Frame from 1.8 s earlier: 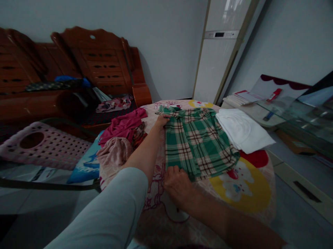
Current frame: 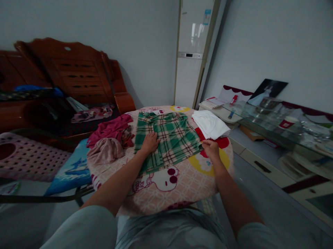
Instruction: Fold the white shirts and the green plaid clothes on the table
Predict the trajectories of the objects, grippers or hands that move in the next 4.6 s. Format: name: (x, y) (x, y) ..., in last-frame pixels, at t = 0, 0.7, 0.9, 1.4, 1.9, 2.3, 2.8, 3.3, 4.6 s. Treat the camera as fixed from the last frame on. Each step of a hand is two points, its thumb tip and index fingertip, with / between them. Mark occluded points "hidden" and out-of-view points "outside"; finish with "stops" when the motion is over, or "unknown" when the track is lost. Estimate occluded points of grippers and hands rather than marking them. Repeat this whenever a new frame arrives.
left hand: (159, 139)/(157, 135) (159, 140)/(158, 135) (158, 140)/(159, 135) (158, 140)/(160, 136) (185, 160)/(186, 158) (184, 158)/(183, 159) (183, 157)/(183, 159) (184, 156)/(183, 158) (185, 160)/(183, 162)
right hand: (203, 144)/(201, 142) (205, 142)/(204, 141) (202, 144)/(201, 141) (205, 143)/(203, 140) (212, 141)/(209, 139) (213, 145)/(211, 142) (211, 146)/(207, 143) (211, 146)/(207, 144) (208, 145)/(209, 143)

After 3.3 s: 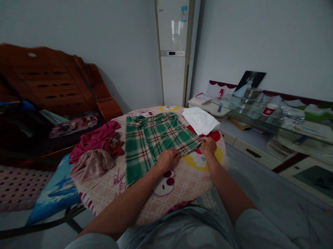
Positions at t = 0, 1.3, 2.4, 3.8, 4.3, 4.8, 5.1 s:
green plaid shirt: (157, 141) (158, 140) (162, 140) (164, 145) (164, 141) (164, 140) (164, 143)
left hand: (178, 156)/(178, 158) (180, 159)/(178, 162) (172, 140)/(172, 141) (158, 117)/(157, 116) (154, 114)/(155, 111) unknown
right hand: (204, 142)/(200, 140) (200, 141)/(201, 139) (173, 133)/(173, 129) unknown

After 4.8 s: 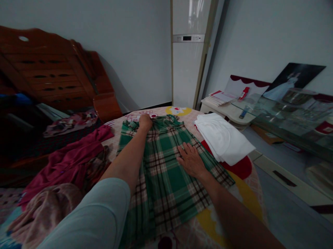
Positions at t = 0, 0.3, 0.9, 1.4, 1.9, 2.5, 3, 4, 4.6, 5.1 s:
green plaid shirt: (168, 167) (168, 167) (167, 167) (167, 167) (166, 167) (166, 168) (166, 168) (161, 179) (159, 182) (159, 184)
right hand: (177, 158)/(178, 147) (177, 158)/(178, 147) (177, 158)/(178, 147) (177, 158)/(178, 147) (178, 158)/(178, 147) (180, 157)/(180, 147) (167, 194)/(165, 196) (151, 232)/(153, 231) (146, 234)/(150, 235) (147, 248)/outside

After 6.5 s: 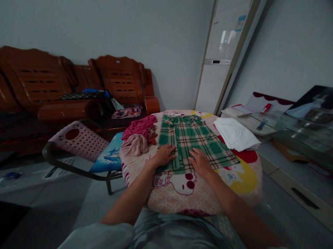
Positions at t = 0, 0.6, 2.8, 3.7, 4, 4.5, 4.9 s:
green plaid shirt: (190, 142) (190, 142) (188, 139) (183, 143) stops
left hand: (174, 155)/(176, 147) (175, 130)/(176, 128) unknown
right hand: (189, 157)/(187, 152) (177, 171)/(174, 163) (207, 150)/(204, 150) (186, 160)/(186, 163) (194, 153)/(193, 157) (203, 149)/(201, 152) (211, 146)/(210, 147)

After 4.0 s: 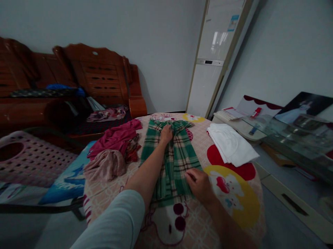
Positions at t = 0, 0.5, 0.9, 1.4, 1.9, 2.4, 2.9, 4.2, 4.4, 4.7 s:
green plaid shirt: (172, 158) (170, 157) (170, 157) (170, 157) (170, 157) (170, 157) (170, 158) (170, 140) (175, 152) (177, 167)
left hand: (169, 131)/(171, 124) (156, 132)/(158, 129) (156, 138)/(158, 135) (158, 150)/(159, 149) (164, 183)/(167, 174) (172, 196)/(182, 187) (140, 194)/(154, 187) unknown
right hand: (186, 174)/(185, 178) (197, 168)/(194, 171) (207, 163)/(205, 163) (195, 172)/(194, 174) (197, 193)/(186, 185) (193, 191)/(184, 187) (204, 184)/(195, 183) (190, 158)/(188, 160) (201, 173)/(203, 178) (209, 190)/(211, 197)

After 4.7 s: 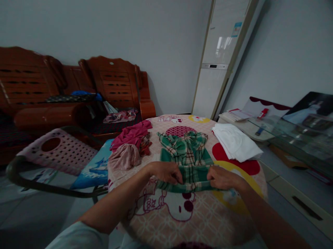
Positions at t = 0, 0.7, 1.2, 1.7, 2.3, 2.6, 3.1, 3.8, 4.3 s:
green plaid shirt: (185, 160) (187, 170) (185, 176) stops
left hand: (175, 183)/(182, 187) (172, 137)/(175, 137) (170, 139)/(172, 137) (172, 137)/(173, 135) (171, 136)/(176, 134) (168, 135)/(169, 136) (168, 139)/(169, 138) (163, 131)/(165, 130) (165, 135)/(166, 135)
right hand: (214, 181)/(216, 186) (194, 129)/(190, 129) (192, 134)/(191, 131) (194, 136)/(192, 134) (194, 133)/(190, 129) (190, 138)/(185, 137) (190, 138)/(187, 139) (191, 136)/(188, 136) (195, 135)/(191, 134)

